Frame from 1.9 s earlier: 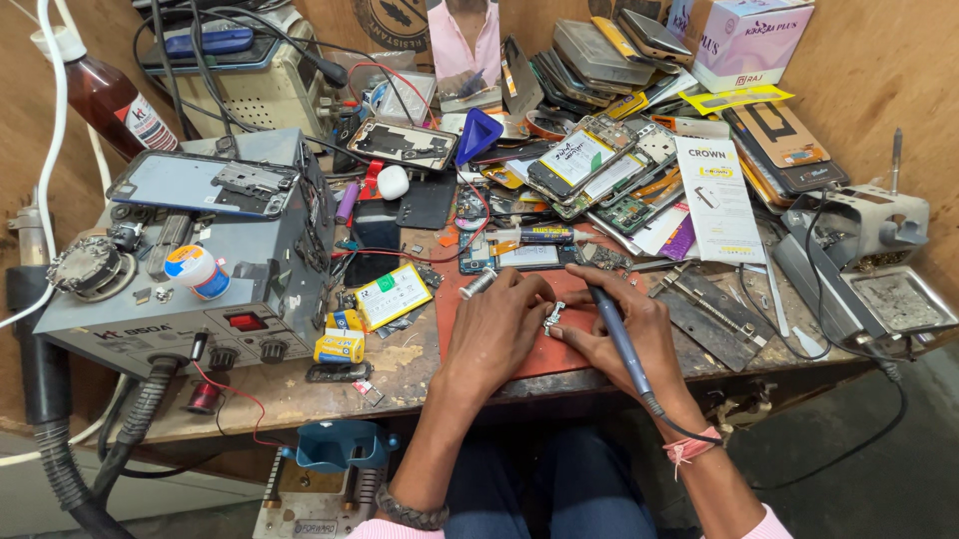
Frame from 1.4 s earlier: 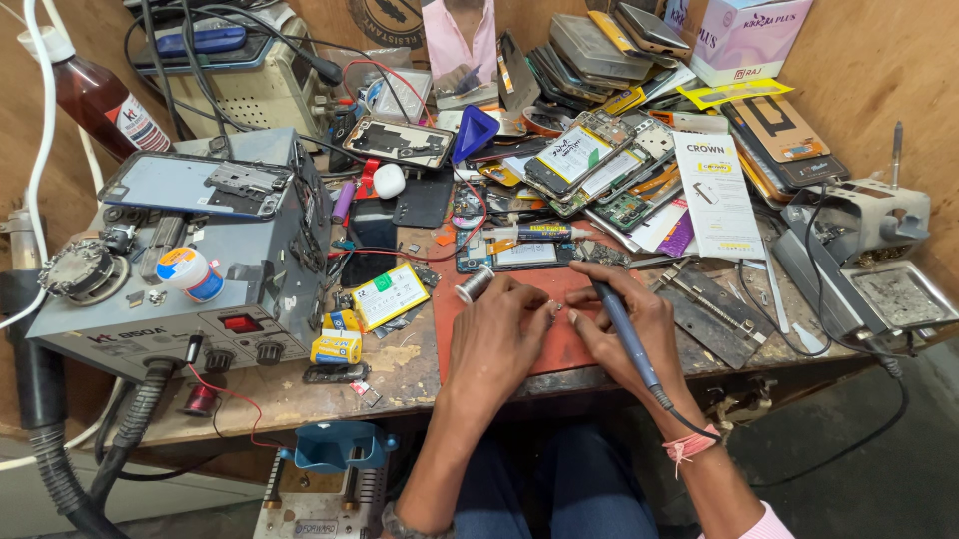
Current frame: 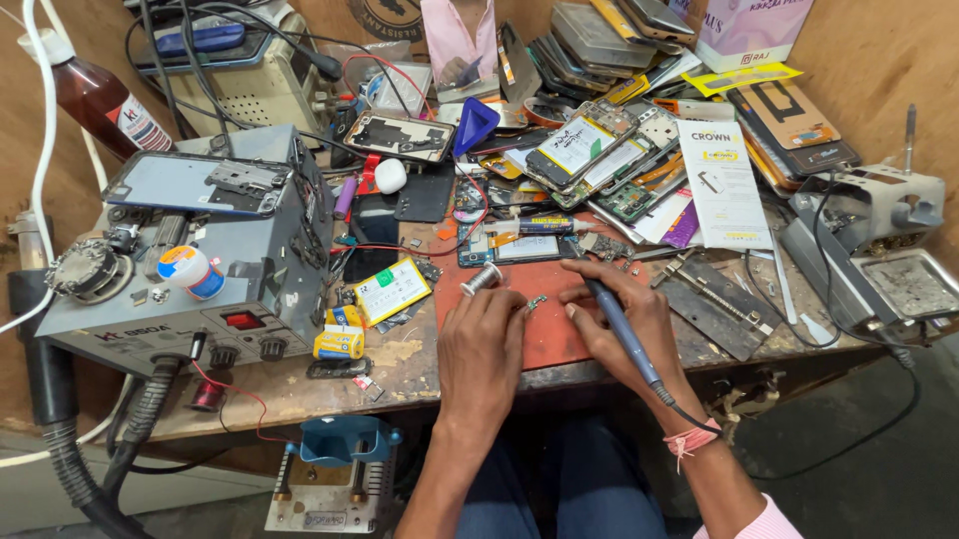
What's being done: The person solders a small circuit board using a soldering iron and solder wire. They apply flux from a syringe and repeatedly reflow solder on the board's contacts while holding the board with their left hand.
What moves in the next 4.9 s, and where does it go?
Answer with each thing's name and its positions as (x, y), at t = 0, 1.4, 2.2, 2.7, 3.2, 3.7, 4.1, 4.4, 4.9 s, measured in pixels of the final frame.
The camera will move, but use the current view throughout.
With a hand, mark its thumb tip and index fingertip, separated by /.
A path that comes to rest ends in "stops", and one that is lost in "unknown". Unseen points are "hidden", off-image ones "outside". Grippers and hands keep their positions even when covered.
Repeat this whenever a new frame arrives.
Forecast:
blue soldering iron: (628, 337) (608, 340) stops
left hand: (522, 311)/(517, 303) (536, 315)/(531, 290) (539, 310)/(530, 303) (540, 308)/(531, 299) (543, 311)/(536, 300) stops
right hand: (573, 309)/(565, 262) (559, 313)/(546, 265) stops

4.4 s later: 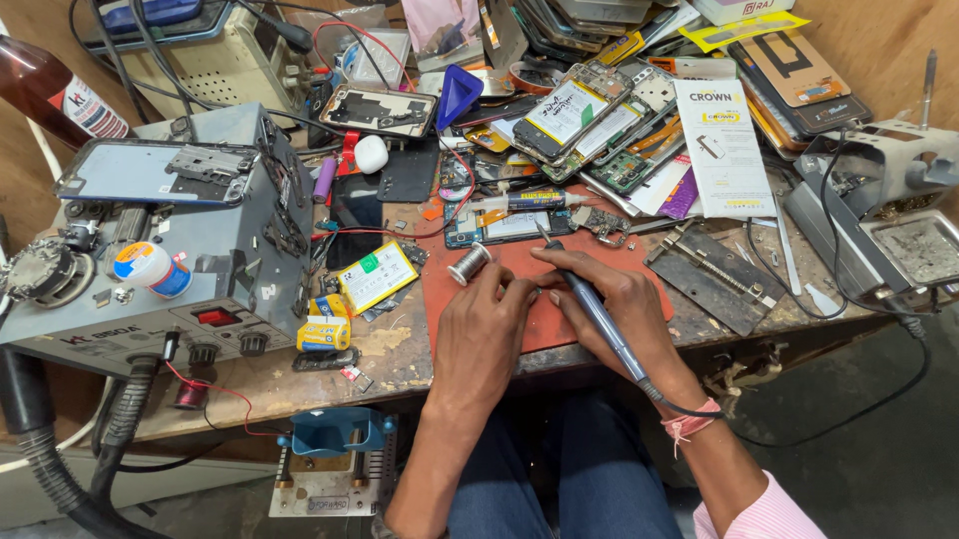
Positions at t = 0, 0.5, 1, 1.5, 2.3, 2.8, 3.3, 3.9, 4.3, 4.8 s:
blue soldering iron: (602, 322) (604, 324) (603, 324) (619, 319) (634, 324) (644, 318) (661, 310) (657, 317) (654, 347) (647, 348)
left hand: (531, 298)/(526, 286) (528, 301)/(526, 283) (530, 298)/(522, 286) (526, 282)/(523, 278) (545, 287)/(535, 294) (551, 295)/(548, 276) (540, 283)/(533, 281) (544, 296)/(538, 284) stops
right hand: (556, 294)/(537, 243) (556, 295)/(538, 244) (554, 296)/(541, 246) (557, 291)/(554, 244) (559, 297)/(560, 244) (567, 287)/(572, 240) (605, 259)/(594, 234) (600, 273)/(602, 258) (584, 315)/(595, 304) (580, 315)/(591, 305)

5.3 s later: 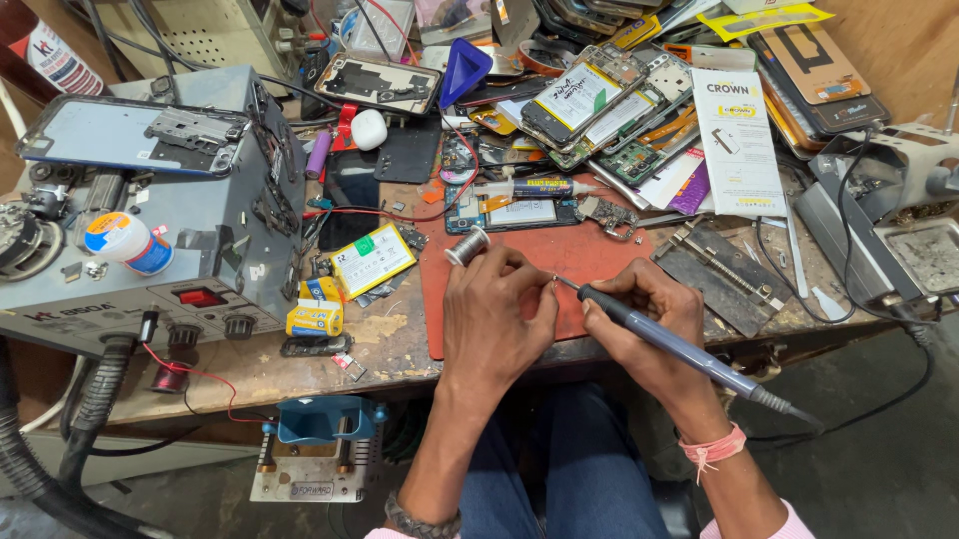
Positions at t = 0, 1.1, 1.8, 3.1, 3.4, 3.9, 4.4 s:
left hand: (549, 288)/(544, 284) (555, 293)/(543, 285) (550, 302)/(545, 289) (550, 299)/(550, 285) (546, 294)/(536, 286) (537, 282)/(531, 276) (499, 279)/(505, 262)
right hand: (591, 303)/(599, 296) (587, 307)/(602, 305) (592, 308)/(602, 299) (599, 299)/(610, 291) (605, 291)/(616, 282) (610, 284)/(618, 254) (601, 287)/(610, 269)

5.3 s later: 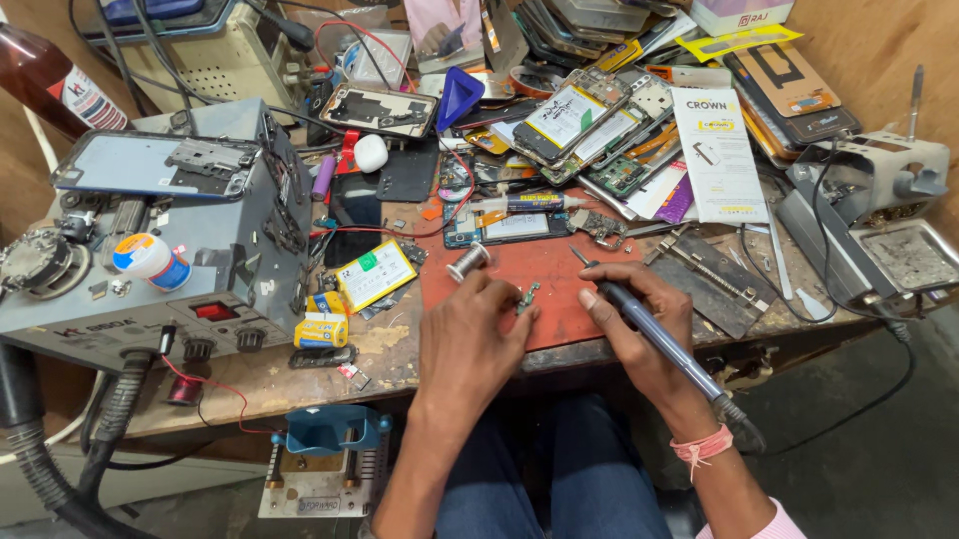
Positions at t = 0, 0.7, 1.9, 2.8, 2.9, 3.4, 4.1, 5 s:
blue soldering iron: (650, 329) (651, 328) (651, 328) (647, 331) (647, 331) (650, 335) (615, 311) (591, 316)
small green circuit board: (527, 296) (533, 298) (548, 294) (542, 290) (543, 286) (535, 274) (530, 280) (526, 278)
left hand: (530, 310)/(514, 301) (519, 292)/(510, 300) (549, 304)/(549, 280) (543, 303)/(531, 299) (544, 298)/(530, 296) (538, 287)/(525, 283) (519, 299)/(514, 251) (524, 294)/(507, 246)
right hand: (588, 295)/(585, 277) (585, 293)/(585, 276) (588, 292)/(587, 273) (585, 295)/(582, 274) (585, 296)/(582, 276) (586, 298)/(584, 277) (551, 286)/(544, 251) (541, 288)/(531, 253)

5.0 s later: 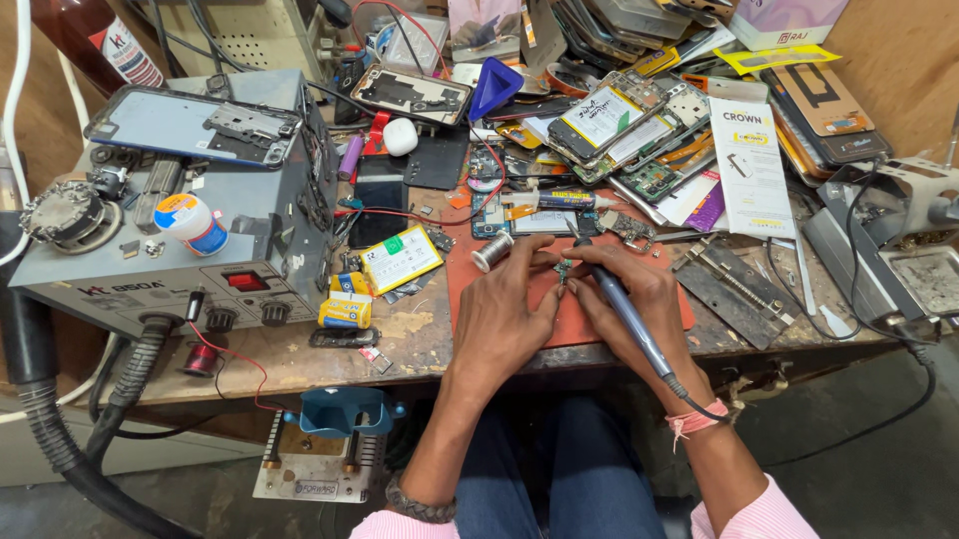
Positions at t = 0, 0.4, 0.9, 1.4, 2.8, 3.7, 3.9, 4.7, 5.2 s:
blue soldering iron: (626, 314) (625, 310) (626, 310) (625, 312) (640, 302) (641, 304) (641, 304) (641, 304) (670, 306)
left hand: (558, 288)/(546, 239) (554, 287)/(543, 238) (554, 284)/(545, 239) (556, 285)/(545, 240) (559, 288)/(559, 277) (560, 288)/(564, 276) (560, 288)/(564, 278) (561, 288)/(563, 277) (534, 279)/(540, 260)
right hand: (576, 283)/(571, 247) (574, 284)/(571, 248) (574, 279)/(570, 244) (575, 281)/(569, 246) (582, 280)/(582, 245) (584, 278)/(581, 246) (584, 277)/(582, 246) (584, 279)/(581, 248) (611, 258)/(604, 235)

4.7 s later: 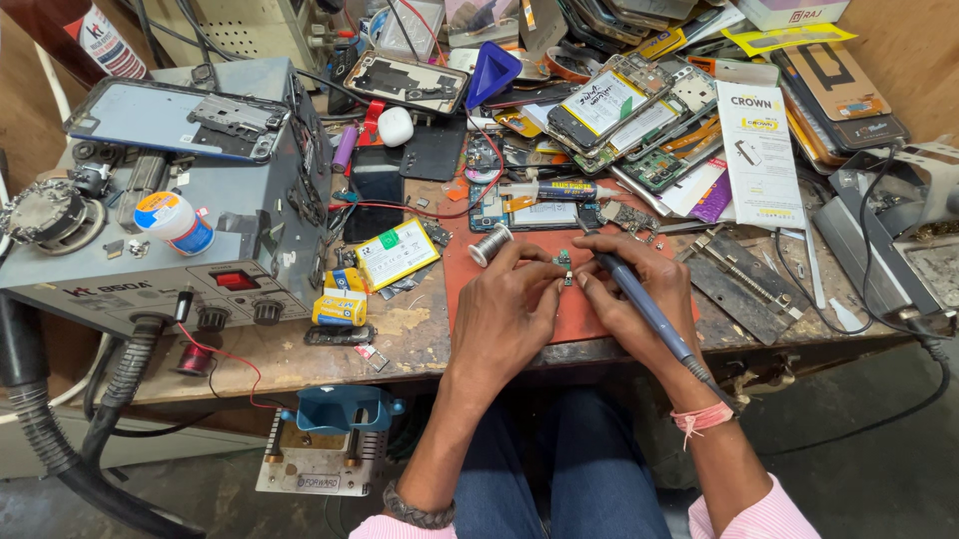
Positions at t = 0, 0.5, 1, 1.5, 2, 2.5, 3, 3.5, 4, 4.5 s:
blue soldering iron: (641, 299) (672, 302) (701, 301) (700, 333) (708, 315) (664, 314) (688, 315) (722, 318) (714, 330) (699, 332)
spool of solder wire: (490, 244) (490, 244) (503, 247) (539, 264) (541, 261) (569, 267) (557, 254) (546, 261) (532, 273) (530, 271)
left hand: (558, 283)/(560, 272) (530, 274)/(536, 255) (507, 264)/(495, 229) (541, 279)/(534, 248) (546, 277)/(536, 247) (568, 288)/(561, 237) (560, 274)/(556, 239) (553, 282)/(547, 243) (540, 287)/(529, 255) (536, 282)/(525, 256)
right hand: (583, 273)/(579, 241) (610, 251)/(603, 228) (644, 245)/(632, 226) (632, 292)/(628, 277) (637, 269)/(633, 248) (587, 282)/(589, 270) (617, 267)/(620, 259) (677, 267)/(671, 234) (632, 286)/(638, 284) (618, 298)/(629, 296)

